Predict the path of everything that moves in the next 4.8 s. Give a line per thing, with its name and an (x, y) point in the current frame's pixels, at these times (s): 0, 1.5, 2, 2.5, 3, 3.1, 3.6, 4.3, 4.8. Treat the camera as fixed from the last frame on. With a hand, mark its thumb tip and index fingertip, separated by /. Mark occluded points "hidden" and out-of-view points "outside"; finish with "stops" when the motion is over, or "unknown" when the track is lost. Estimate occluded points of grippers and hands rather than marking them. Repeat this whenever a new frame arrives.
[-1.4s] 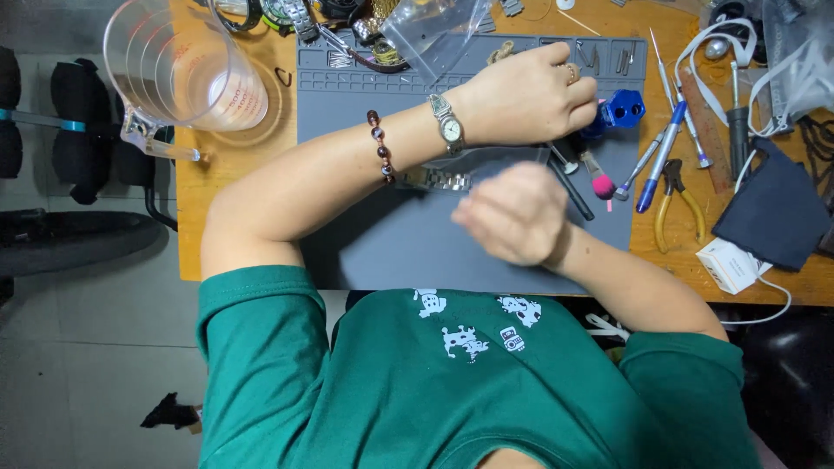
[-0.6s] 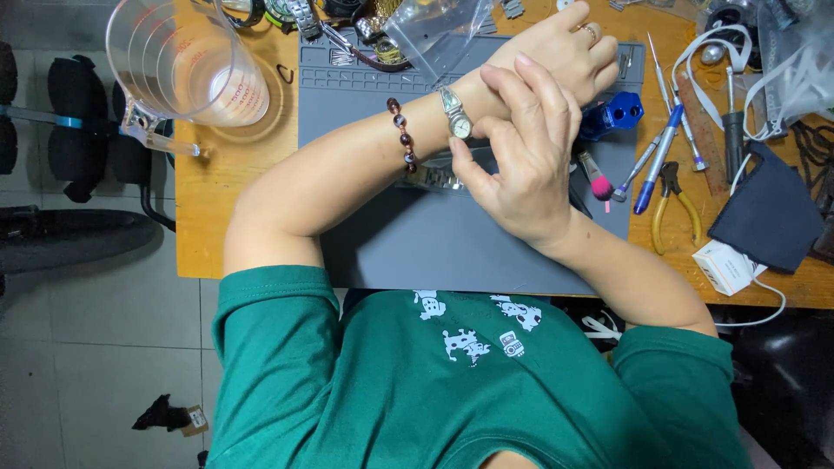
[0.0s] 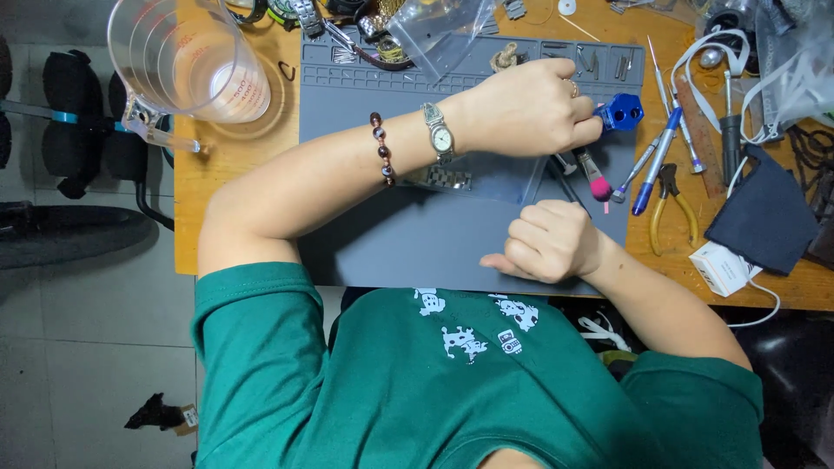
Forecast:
silver metal-band wristwatch: (440, 137) (480, 134) (438, 136) (439, 143) (508, 95) (541, 75) (557, 100) (533, 112) (541, 107)
left hand: (584, 116)/(569, 125) (526, 119)/(535, 125) (492, 47)/(511, 43) (532, 90)/(554, 81) (530, 111)/(563, 98) (516, 115)/(566, 84) (543, 104)/(567, 105) (553, 134)/(591, 154) (533, 181)/(557, 223)
right hand: (481, 263)/(531, 254) (490, 151)/(507, 139) (451, 170)/(475, 149) (481, 169)/(480, 157) (560, 104)/(545, 120) (582, 93)/(566, 102) (607, 89)/(597, 113) (563, 94)/(560, 93) (570, 88)/(570, 89)

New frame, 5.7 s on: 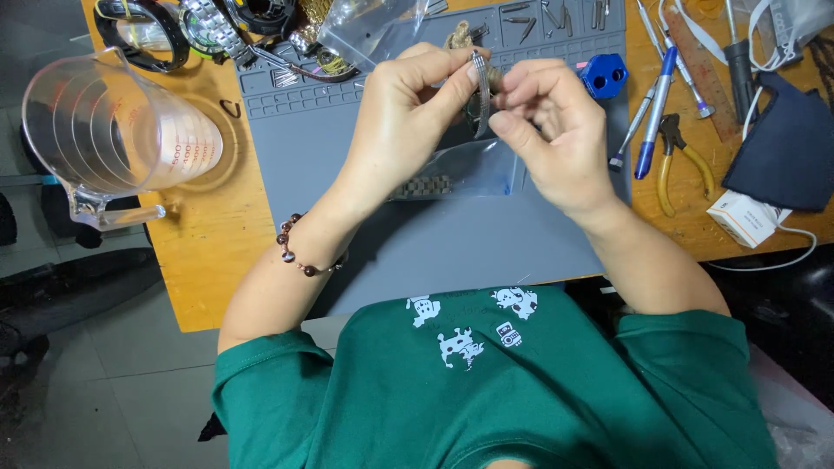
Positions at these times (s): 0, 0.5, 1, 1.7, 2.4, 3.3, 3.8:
silver metal-band wristwatch: (481, 94) (489, 84) (574, 71) (586, 141) (542, 111) (545, 132) (545, 91)
small clear zip bag with watch links: (456, 177) (456, 177) (473, 174) (479, 116) (463, 111) (475, 141) (485, 115)
left hand: (472, 72)/(489, 63) (488, 94)/(496, 91) (502, 186)/(508, 144) (483, 128)/(421, 138) (463, 114)/(415, 121) (479, 115)/(431, 146) (478, 104)/(453, 152)
right hand: (500, 117)/(515, 105) (504, 106)/(508, 83) (568, 70)/(570, 43) (578, 120)/(575, 108) (546, 108)/(544, 81) (495, 150)/(498, 157) (508, 109)/(518, 125)

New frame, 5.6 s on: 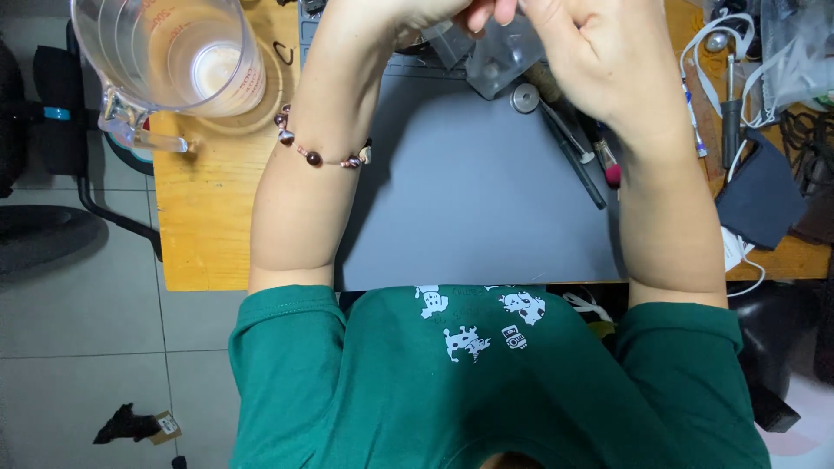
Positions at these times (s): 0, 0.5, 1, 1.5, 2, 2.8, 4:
silver metal-band wristwatch: hidden hidden (644, 149) (558, 218) (507, 197) (541, 178) hidden
small clear zip bag with watch links: hidden hidden (679, 117) (561, 182) (538, 173) (564, 160) hidden

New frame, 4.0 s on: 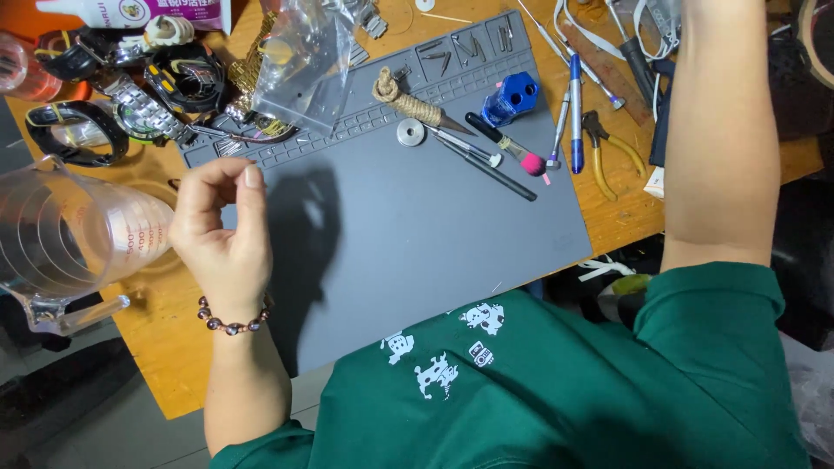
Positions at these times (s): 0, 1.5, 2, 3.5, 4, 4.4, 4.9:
watch with brown leather strap: (235, 133) (235, 133) (231, 149) (314, 223) (336, 233) (341, 229) (342, 224)
small round metal disc: (410, 133) (410, 133) (404, 152) (419, 201) stops
left hand: (248, 168)/(245, 160) (304, 203)/(297, 206) (234, 167)/(228, 155) (283, 242)/(299, 227) (407, 228)/(388, 198) (408, 214)/(406, 198) (408, 207)/(403, 192)

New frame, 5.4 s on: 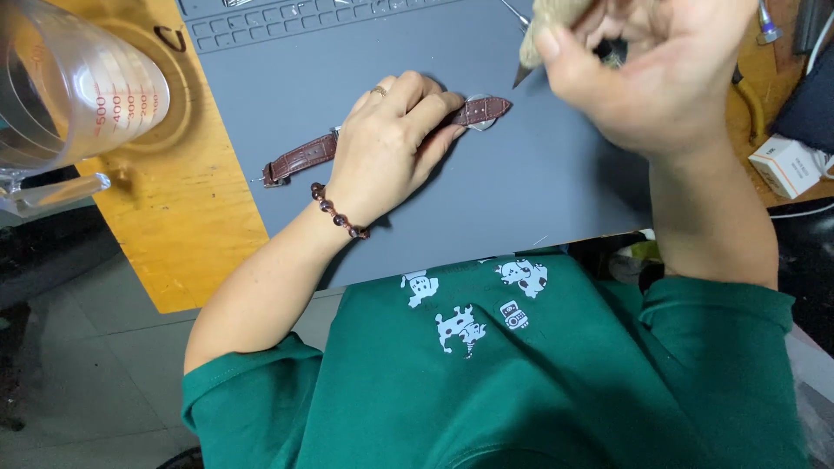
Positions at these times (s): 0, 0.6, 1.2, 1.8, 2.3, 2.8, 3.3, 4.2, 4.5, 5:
twine-wrapped metal punch: (547, 26) (537, 92) (563, 90) (527, 104) (491, 96) (490, 79) (515, 93) (499, 93) (496, 93) (489, 79)
blue hexagonal block: (648, 6) (648, 6) (648, 6) (648, 6) (648, 6) (650, 15) (694, 75) (602, 99) (587, 102) (549, 70)
left hand: (458, 121)/(456, 103) (460, 124)/(458, 106) (457, 123)/(454, 104) (473, 126)/(471, 84) (487, 117)/(496, 92) (489, 121)/(502, 86) (490, 117)/(503, 91) (493, 115)/(503, 87) (499, 115)/(506, 84) (492, 117)/(491, 70)
right hand: (533, 18)/(553, 35) (505, 110)/(541, 74) (535, 105)/(574, 64) (499, 111)/(530, 83) (514, 152)/(557, 54) (611, 28)/outside (647, 157)/outside (564, 152)/(619, 21) (540, 145)/(593, 33) (501, 94)/(538, 51)

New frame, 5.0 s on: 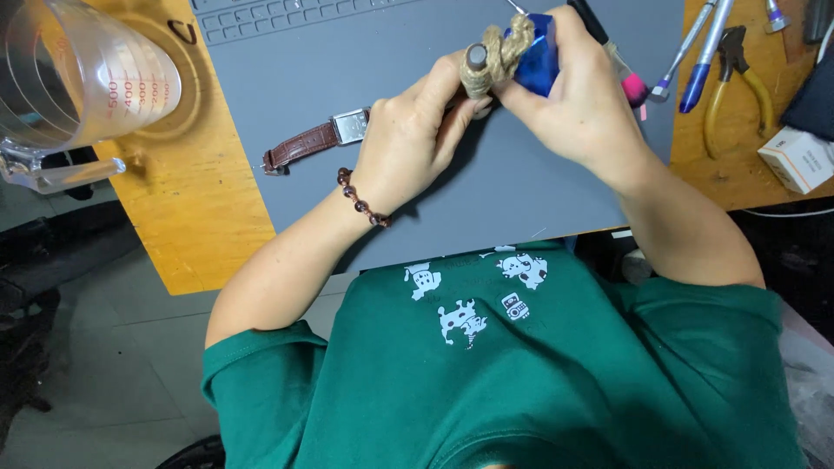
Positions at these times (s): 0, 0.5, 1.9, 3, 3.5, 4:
watch with brown leather strap: (351, 126) (360, 124) (354, 127) (351, 129) (354, 125) (373, 121)
twine-wrapped metal punch: (482, 68) (416, 43) (483, 85) (470, 97) (475, 74) (427, 53)
blue hexagonal block: (537, 55) (529, 56) (563, 94) (514, 66) (529, 52) (531, 53)
left hand: (479, 102)/(477, 54) (452, 83)/(442, 42) (473, 105)/(484, 77) (475, 105)/(477, 66) (473, 101)/(472, 59) (464, 91)/(458, 58)
right hand: (491, 81)/(527, 37) (495, 89)/(522, 54) (507, 158)/(547, 6) (499, 101)/(533, 14) (492, 81)/(518, 30) (497, 85)/(524, 31)

